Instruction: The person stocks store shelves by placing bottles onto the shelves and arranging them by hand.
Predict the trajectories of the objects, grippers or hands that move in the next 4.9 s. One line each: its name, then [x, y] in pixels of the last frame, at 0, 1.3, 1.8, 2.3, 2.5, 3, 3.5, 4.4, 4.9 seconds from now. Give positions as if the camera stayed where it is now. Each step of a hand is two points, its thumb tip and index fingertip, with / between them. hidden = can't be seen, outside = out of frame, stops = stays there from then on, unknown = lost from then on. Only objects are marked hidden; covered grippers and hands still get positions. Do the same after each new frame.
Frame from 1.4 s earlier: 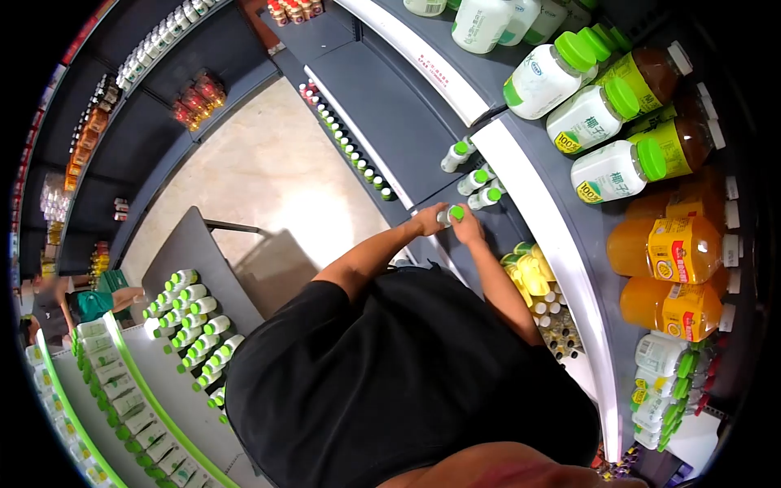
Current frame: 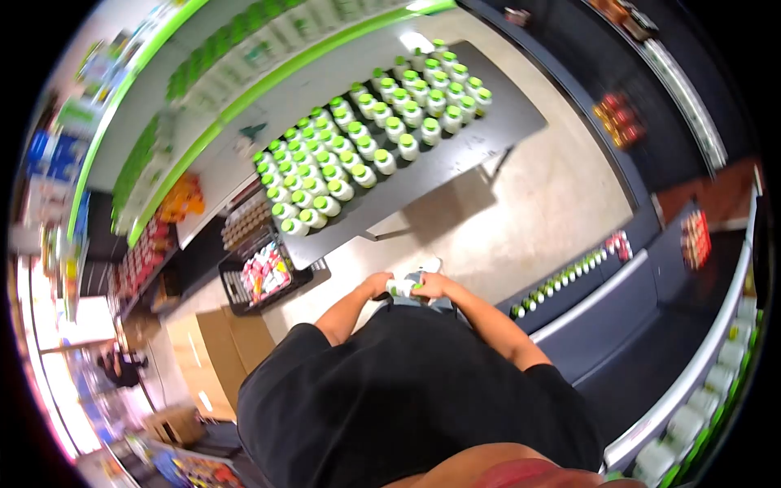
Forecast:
white bottle with green cap: [404, 288] [305, 325] [257, 277] [198, 193] [182, 159] [178, 116] stops
left hand: [394, 288]/[392, 282] [311, 336]/[309, 326] [262, 295]/[259, 287] [205, 207]/[201, 201] [183, 168]/[174, 155] [183, 131]/[178, 121] [189, 128]/[185, 121] [313, 294]/[315, 288] [313, 282]/[312, 277]
right hand: [412, 293]/[424, 295] [303, 326]/[311, 314] [261, 273]/[262, 263] [196, 209]/[201, 196] [180, 171]/[183, 158] [174, 129]/[179, 114] [239, 221]/[239, 214] [313, 366]/[314, 365] [339, 375]/[341, 372]

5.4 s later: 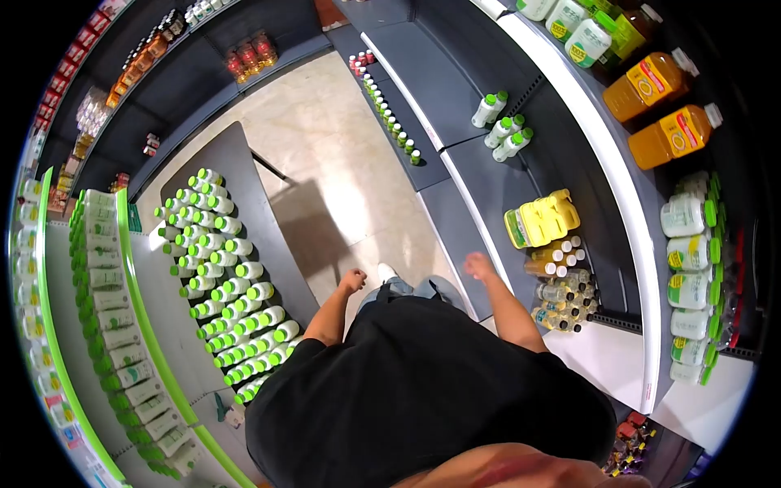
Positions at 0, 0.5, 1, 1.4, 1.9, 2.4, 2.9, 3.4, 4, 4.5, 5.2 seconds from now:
white bottle with green cap: [508, 146] [508, 146] [504, 146] [486, 160] [485, 169] [443, 174] [376, 275] [377, 332] [299, 367] [292, 436] outside
left hand: [366, 274]/[365, 277] [362, 247]/[361, 249] [362, 196]/[361, 198] [419, 155]/[418, 152] [483, 172]/[486, 157] [433, 186]/[433, 172] [382, 296]/[368, 288] [390, 344]/[374, 341] [319, 371]/[303, 373] [310, 445]/[296, 444] outside
right hand: [467, 258]/[464, 258] [512, 142]/[523, 138] [499, 138]/[511, 134] [483, 154]/[493, 147] [480, 159]/[488, 152] [447, 161]/[453, 164] [372, 268]/[377, 263] [369, 336]/[369, 327] [310, 379]/[298, 371] [301, 449]/[288, 439] outside

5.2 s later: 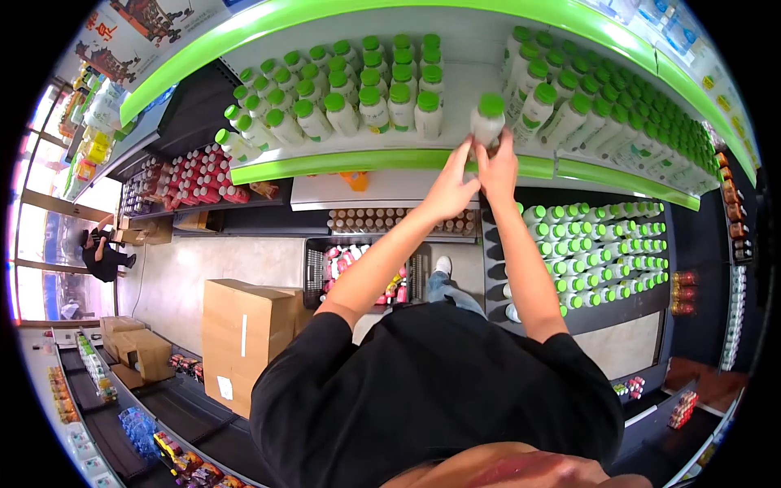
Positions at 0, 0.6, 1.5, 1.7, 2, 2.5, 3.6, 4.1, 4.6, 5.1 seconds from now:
white bottle with green cap: [487, 122] [488, 59] [493, 53] stops
white bottle with green cap: [556, 485] [556, 485] [556, 485] [556, 485] [556, 485] [556, 485] [556, 485] [556, 485] [557, 484] [565, 468]
left hand: [477, 178]/[466, 134] [481, 65]/[476, 58] [445, 267]/[449, 256] [451, 302]/[457, 295] [487, 330]/[484, 328] [542, 369]/[539, 369] [597, 433]/[595, 432] [609, 452]/[607, 451] [597, 461]/[595, 462] [592, 468]/[591, 468]
right hand: [476, 142]/[500, 124] [480, 65]/[499, 56] [471, 270]/[469, 262] [463, 317]/[465, 306] [478, 340]/[481, 331] [536, 383]/[537, 374] [591, 437]/[593, 435] outside outside [577, 475]/[577, 480]

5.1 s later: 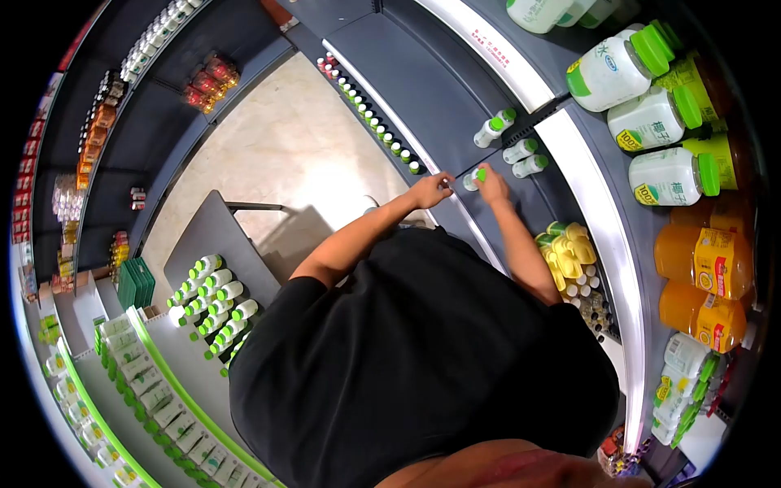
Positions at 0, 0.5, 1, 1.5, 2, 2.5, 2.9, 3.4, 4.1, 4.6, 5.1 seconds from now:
white bottle with green cap: [475, 178] [479, 185] [465, 206] [405, 278] [412, 356] [390, 375] [378, 389] [380, 422] [385, 440] [384, 443] [373, 459]
left hand: [451, 193]/[452, 181] [480, 194]/[477, 173] [463, 219]/[463, 199] [407, 302]/[397, 284] [422, 370]/[410, 364] [401, 391]/[388, 386] [392, 401]/[379, 398] [392, 426]/[381, 423] [396, 442]/[385, 437] [395, 444]/[385, 439] [382, 457]/[370, 455]
right hand: [476, 180]/[483, 168] [475, 186]/[483, 173] [466, 211]/[474, 199] [409, 291]/[411, 276] [414, 373]/[408, 361] [391, 383]/[384, 376] [376, 399]/[371, 391] [378, 437]/[371, 429] [384, 454]/[378, 447] [384, 455]/[379, 447] [374, 469]/[366, 464]

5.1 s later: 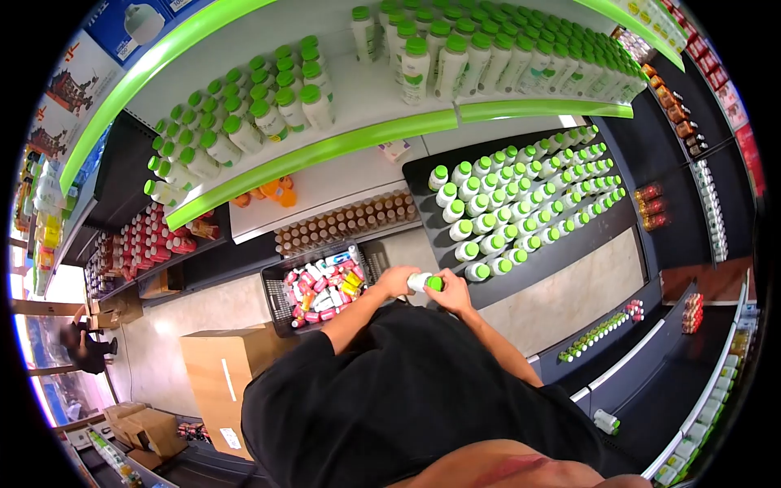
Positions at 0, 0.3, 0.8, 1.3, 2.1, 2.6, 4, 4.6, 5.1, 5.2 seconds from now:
white bottle with green cap: [423, 283] [419, 220] [368, 80] [369, 54] [376, 49] stops
left hand: [412, 293]/[420, 276] [414, 236]/[413, 208] [384, 96]/[364, 79] [384, 71]/[364, 62] [378, 79]/[361, 70] [409, 305]/[405, 305] [470, 341]/[464, 336] [529, 333]/[525, 332] [563, 318]/[560, 318] [567, 315]/[564, 316]
right hand: [427, 287]/[438, 279] [421, 225]/[430, 207] [366, 95]/[385, 67] [379, 119]/[388, 102] [474, 322]/[473, 321] [500, 371]/[497, 371] [487, 409]/[483, 407] [529, 404]/[525, 404] [602, 406]/[604, 407] [613, 413]/[614, 416]

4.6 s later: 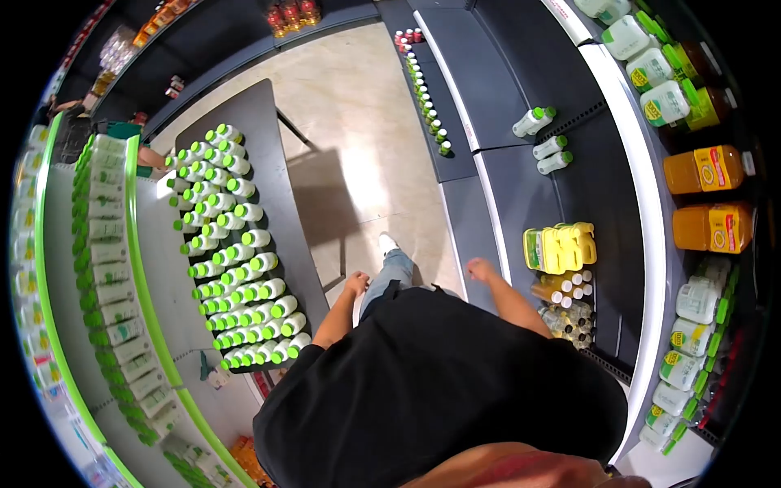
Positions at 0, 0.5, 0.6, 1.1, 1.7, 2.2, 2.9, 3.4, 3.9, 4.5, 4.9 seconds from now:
white bottle with green cap: [527, 123] [527, 123] [527, 123] [527, 122] [487, 108] [484, 112] [444, 190] [423, 253] [422, 293] [404, 354] [383, 372]
left hand: [369, 276]/[369, 278] [360, 219]/[361, 221] [359, 210]/[360, 213] [359, 146]/[361, 147] [449, 78]/[455, 75] [481, 111]/[496, 105] [439, 182]/[453, 190] [432, 242]/[433, 258] [437, 285]/[430, 294] [418, 358]/[411, 360] [397, 383]/[391, 386]
right hand: [465, 264]/[466, 266] [497, 154]/[501, 149] [515, 130]/[522, 126] [528, 109]/[543, 113] [485, 94]/[501, 101] [484, 98]/[496, 103] [440, 188]/[443, 200] [421, 258]/[414, 262] [419, 304]/[411, 300] [394, 367]/[391, 358] [372, 383]/[372, 376]

